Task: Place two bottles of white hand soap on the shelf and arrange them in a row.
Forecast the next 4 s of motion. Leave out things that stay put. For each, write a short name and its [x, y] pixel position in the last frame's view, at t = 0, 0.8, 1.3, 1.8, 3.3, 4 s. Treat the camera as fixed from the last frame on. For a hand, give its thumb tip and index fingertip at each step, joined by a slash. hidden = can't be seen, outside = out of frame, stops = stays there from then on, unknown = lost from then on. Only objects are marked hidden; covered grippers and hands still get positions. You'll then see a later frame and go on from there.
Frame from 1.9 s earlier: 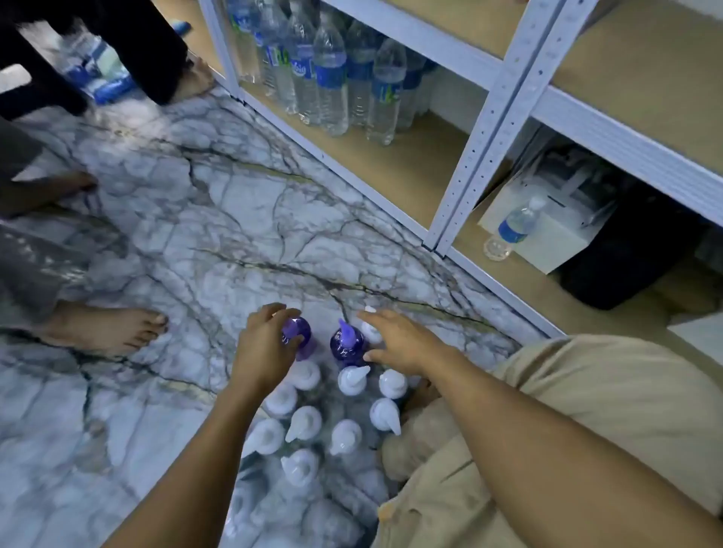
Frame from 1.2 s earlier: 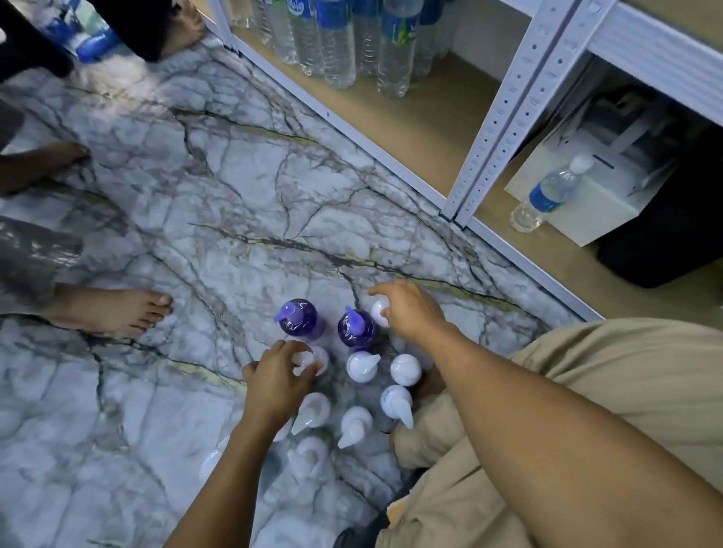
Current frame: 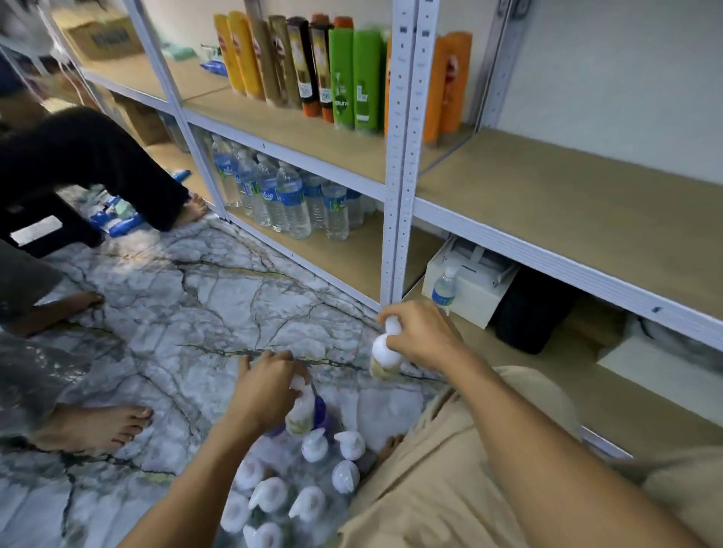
white hand soap pump bottle: [299, 409] [548, 192] [637, 145] [638, 142] [619, 153] [524, 117]
white hand soap pump bottle: [386, 353] [689, 211] outside [717, 176] [705, 185] [705, 185]
left hand: [296, 386]/[304, 379] [549, 136]/[566, 135] [641, 85]/[664, 89] [631, 101]/[661, 106] [499, 165]/[489, 156] [496, 164]/[488, 155]
right hand: [393, 340]/[376, 319] outside outside outside [586, 178]/[625, 159] [508, 136]/[531, 118]

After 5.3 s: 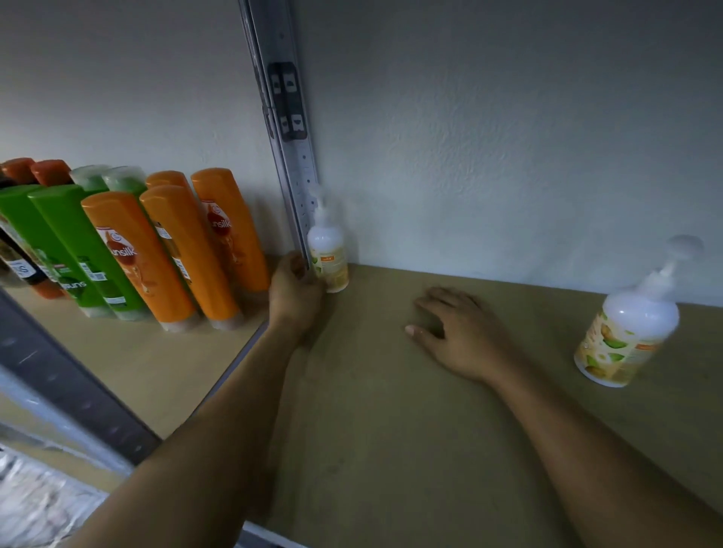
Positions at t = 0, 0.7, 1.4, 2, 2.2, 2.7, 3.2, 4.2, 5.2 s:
white hand soap pump bottle: [628, 333] [628, 333] [628, 333] [628, 333] [628, 333] [628, 333] [547, 327] [363, 259] [371, 262]
left hand: [322, 280]/[300, 254] [338, 286]/[310, 257] [340, 281]/[310, 256] [343, 284]/[311, 258] [339, 300]/[308, 267] [308, 404]/[303, 355] [305, 395]/[296, 352] [290, 379]/[287, 343] [297, 383]/[290, 345]
right hand: [409, 325]/[416, 297] [404, 331]/[412, 301] [400, 332]/[411, 304] [403, 333]/[414, 301] [427, 346]/[434, 309] [648, 413]/[680, 385] [525, 360]/[560, 321] [348, 286]/[375, 242] [340, 288]/[397, 240]

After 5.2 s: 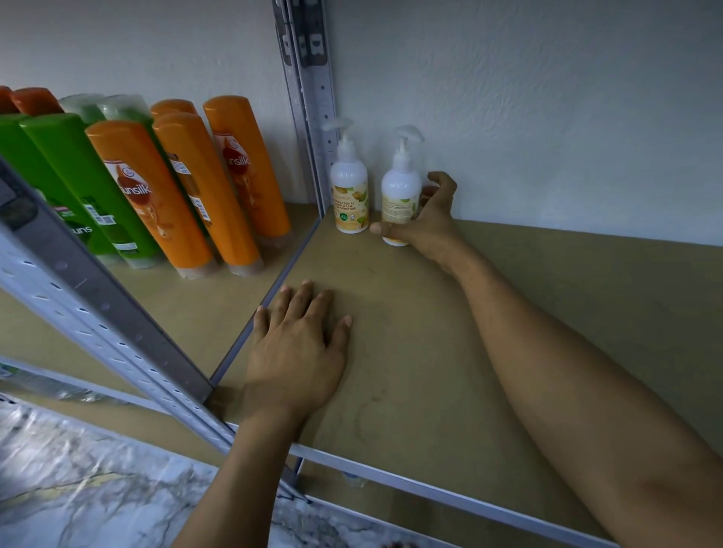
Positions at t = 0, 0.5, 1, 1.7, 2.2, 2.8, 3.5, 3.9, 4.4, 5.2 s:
left hand: [347, 315]/[330, 283] [348, 314]/[329, 282] [347, 315]/[329, 282] [346, 316]/[330, 283] [347, 313]/[329, 281] [347, 314]/[329, 281] [343, 414]/[338, 364] outside outside outside
right hand: [372, 228]/[424, 180] [408, 242]/[398, 197] [366, 232]/[406, 196] [379, 229]/[400, 190] [376, 227]/[398, 191] [380, 227]/[403, 190] [402, 456]/[400, 381] outside outside outside

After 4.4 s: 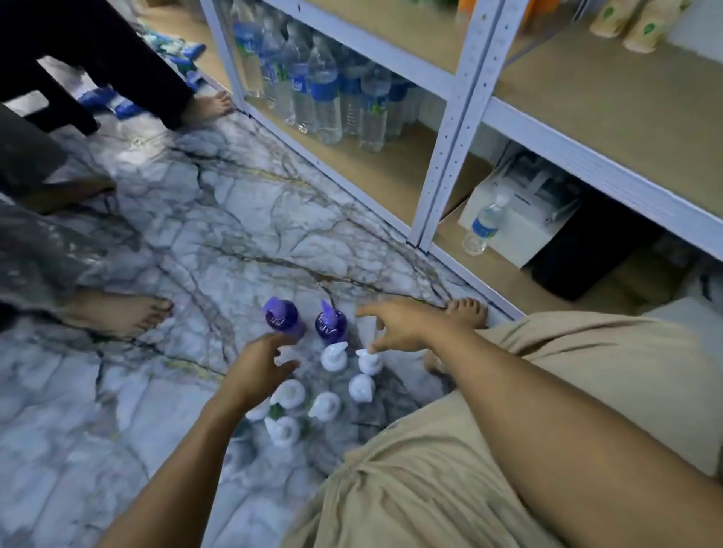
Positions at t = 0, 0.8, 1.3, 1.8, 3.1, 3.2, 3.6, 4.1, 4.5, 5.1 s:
white hand soap pump bottle: [258, 409] [263, 363] [278, 350] [398, 285] outside outside outside outside outside outside
white hand soap pump bottle: [369, 362] [368, 359] [374, 337] [486, 255] outside outside outside outside stops
left hand: [298, 367]/[296, 345] [260, 361]/[259, 361] [281, 344]/[268, 361] [357, 245]/[324, 254] outside outside outside [572, 55]/[553, 41] stops
right hand: [369, 349]/[358, 312] [366, 360]/[362, 351] [379, 328]/[374, 330] [500, 208]/[504, 212] outside outside outside [634, 67]/[682, 46] [612, 46]/[652, 21] [605, 34]/outside

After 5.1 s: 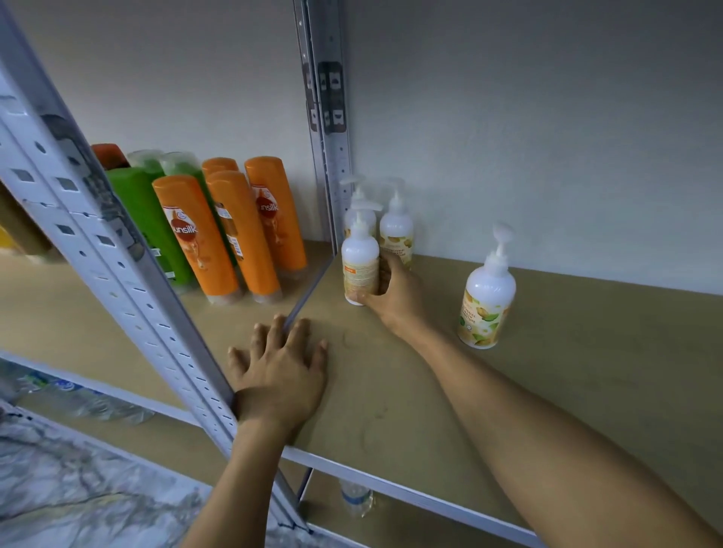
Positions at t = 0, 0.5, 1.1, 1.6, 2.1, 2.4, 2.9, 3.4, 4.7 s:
white hand soap pump bottle: [360, 266] [359, 266] [350, 257] [352, 261] [347, 255] stops
white hand soap pump bottle: [487, 303] [487, 303] [487, 303] [487, 303] [487, 303] [487, 303] [487, 303] [487, 303] [510, 303]
left hand: [321, 338]/[303, 313] [364, 287]/[342, 258] [384, 279]/[339, 260] [371, 295]/[341, 262] [366, 282]/[337, 260] [363, 284]/[341, 260] [358, 281]/[336, 260] [360, 279]/[332, 260] [335, 339]/[313, 312]
right hand: [349, 298]/[368, 256] [415, 311]/[430, 287] [416, 313]/[427, 289] [415, 314]/[427, 290] [415, 313]/[426, 290] [415, 313]/[426, 290] [416, 313]/[426, 290] [415, 313]/[425, 289] [506, 337]/[523, 287]

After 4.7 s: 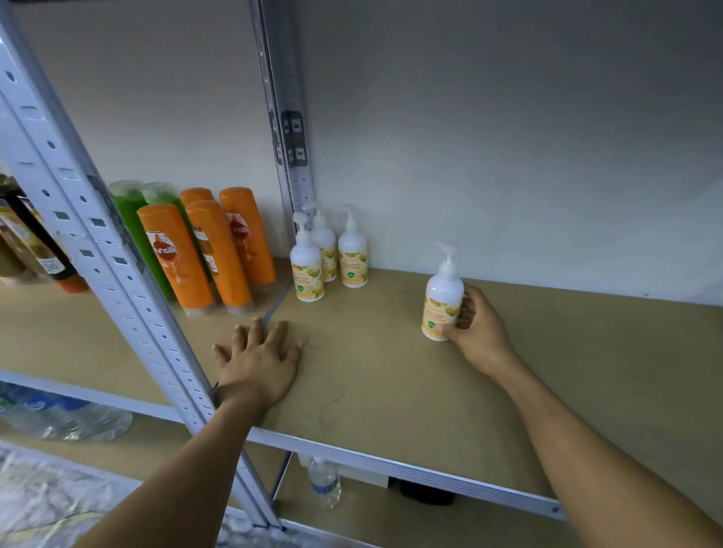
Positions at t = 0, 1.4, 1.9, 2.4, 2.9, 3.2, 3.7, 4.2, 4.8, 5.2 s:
white hand soap pump bottle: [442, 304] [345, 274] [346, 273] [345, 273] [344, 273] [344, 273] [344, 273] [344, 273] hidden hidden
left hand: [299, 339]/[281, 319] [299, 338]/[284, 316] [299, 338]/[284, 316] [300, 339]/[283, 316] [300, 338]/[282, 315] [303, 355]/[293, 335] outside outside outside outside
right hand: [438, 331]/[450, 290] [333, 301]/[356, 275] [334, 300]/[355, 271] [338, 298]/[354, 270] [340, 321]/[361, 288] [343, 383]/[351, 342] outside outside outside outside

